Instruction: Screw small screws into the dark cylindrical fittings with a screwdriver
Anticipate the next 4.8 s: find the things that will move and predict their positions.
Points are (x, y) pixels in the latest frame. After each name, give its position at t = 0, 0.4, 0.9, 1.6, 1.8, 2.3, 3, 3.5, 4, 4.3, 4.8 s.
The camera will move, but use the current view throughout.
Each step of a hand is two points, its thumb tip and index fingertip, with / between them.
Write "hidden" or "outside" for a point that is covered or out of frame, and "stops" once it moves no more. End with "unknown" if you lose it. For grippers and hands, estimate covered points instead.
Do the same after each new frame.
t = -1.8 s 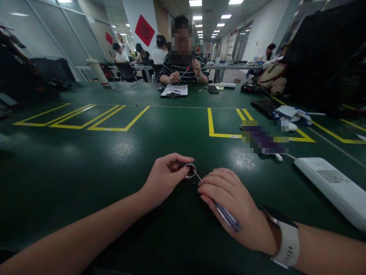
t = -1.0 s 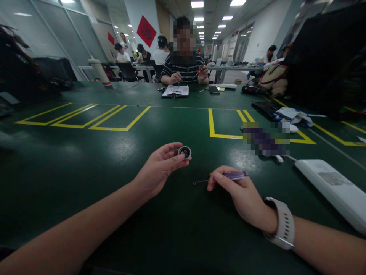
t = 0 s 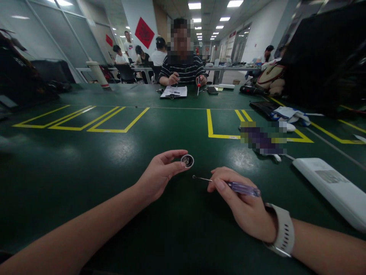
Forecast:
purple-handled screwdriver: (234, 186) (226, 192) (223, 200) (221, 205) (222, 207) (218, 205) (214, 152) (205, 161) (205, 160) stops
dark cylindrical fitting: (187, 161) (191, 166) (193, 169) (191, 171) (190, 171) (190, 171) (179, 145) (177, 149) stops
tiny metal screw: (194, 176) (193, 166) hidden hidden hidden hidden hidden hidden hidden hidden hidden
left hand: (188, 165)/(186, 152) (193, 170)/(191, 159) (195, 172)/(191, 164) (191, 171)/(192, 167) (191, 170)/(191, 167) (191, 171)/(190, 168) (186, 151)/(182, 144) (188, 153)/(181, 153) stops
right hand: (218, 182)/(212, 191) (209, 188)/(203, 188) (206, 196)/(199, 195) (206, 198)/(197, 199) (206, 199)/(198, 201) (205, 198)/(196, 198) (201, 149)/(200, 151) (194, 160)/(191, 162) (194, 158)/(189, 159) (196, 155)/(191, 154) (195, 157)/(189, 158)

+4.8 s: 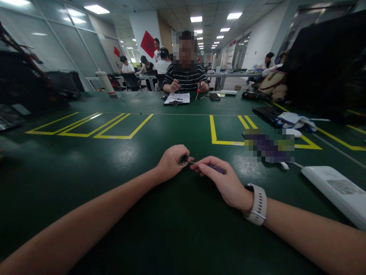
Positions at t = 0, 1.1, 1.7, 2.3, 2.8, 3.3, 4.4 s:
right hand: (200, 165)/(194, 166) (201, 165)/(196, 166) (201, 164)/(196, 165) (200, 166)/(194, 166) (200, 164)/(195, 166) (200, 168)/(193, 168) (202, 167)/(198, 174)

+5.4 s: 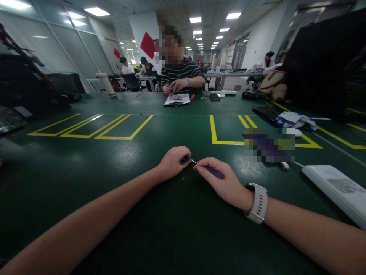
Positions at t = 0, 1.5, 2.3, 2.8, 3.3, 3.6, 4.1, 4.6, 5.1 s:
purple-handled screwdriver: (210, 170) (211, 168) (211, 166) (211, 165) (208, 161) (208, 163) (208, 164) (207, 164) (213, 164)
right hand: (199, 169)/(194, 171) (200, 167)/(195, 170) (200, 166)/(194, 169) (201, 164)/(196, 167) (204, 161)/(200, 164) (204, 162)/(201, 166) (206, 163)/(203, 167) (206, 164)/(204, 168) (204, 164)/(200, 168)

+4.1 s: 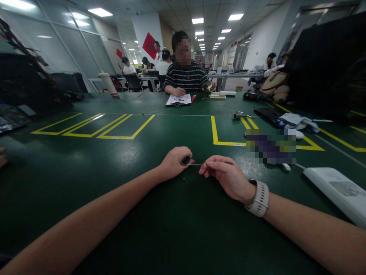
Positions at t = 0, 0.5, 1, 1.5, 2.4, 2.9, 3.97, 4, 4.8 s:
right hand: (207, 163)/(205, 167) (207, 164)/(205, 168) (206, 164)/(202, 168) (199, 170)/(191, 170) (203, 164)/(195, 168) (206, 159)/(200, 164) (205, 160)/(200, 166) (204, 162)/(198, 167) (207, 159)/(203, 165)

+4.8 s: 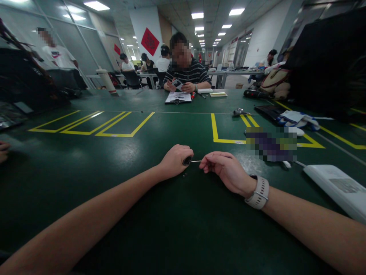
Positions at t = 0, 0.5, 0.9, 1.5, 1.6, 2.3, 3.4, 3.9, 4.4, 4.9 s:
purple-handled screwdriver: (210, 160) (214, 161) (217, 155) (222, 143) (223, 138) hidden (207, 143) (176, 194) (226, 151) (214, 169)
dark cylindrical fitting: (187, 160) (186, 158) (184, 154) (190, 167) (190, 166) (228, 129) (216, 121) stops
dark cylindrical fitting: (238, 113) (238, 113) (238, 113) (238, 113) (238, 113) hidden (214, 158) (172, 192) (186, 171) (183, 160)
left hand: (189, 159)/(189, 163) (189, 158)/(189, 160) (192, 158)/(190, 157) (198, 173)/(194, 170) (198, 169)/(195, 168) (233, 134)/(230, 131) (196, 129)/(198, 125) (168, 192)/(189, 174) (184, 178)/(190, 167) (192, 165)/(188, 162)
right hand: (207, 156)/(203, 162) (209, 158)/(209, 165) (219, 149)/(219, 154) (224, 137)/(222, 145) (225, 130)/(222, 137) unknown

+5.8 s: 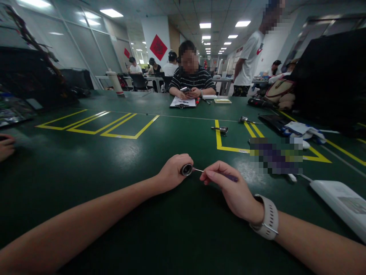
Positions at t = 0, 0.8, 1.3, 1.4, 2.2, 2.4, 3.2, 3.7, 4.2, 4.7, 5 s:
purple-handled screwdriver: (220, 175) (221, 178) (220, 174) (218, 174) (218, 175) (219, 176) (218, 175) (219, 175) (218, 171) (217, 168) (216, 167)
left hand: (193, 170)/(189, 172) (193, 171)/(190, 172) (194, 171)/(189, 173) (194, 172)/(189, 174) (195, 172)/(189, 174) (196, 173)/(189, 175) (197, 176)/(190, 178) (192, 172)/(190, 175) (195, 173)/(190, 175) (198, 172)/(193, 169) (194, 169)/(192, 167)
right hand: (207, 173)/(205, 176) (207, 177)/(203, 180) (209, 172)/(206, 174) (209, 172)/(206, 175) (208, 172)/(205, 176) (209, 172)/(206, 175) (209, 172)/(205, 174) (206, 175)/(204, 180) (209, 169)/(207, 173) (211, 165)/(209, 169) (212, 165)/(210, 167)

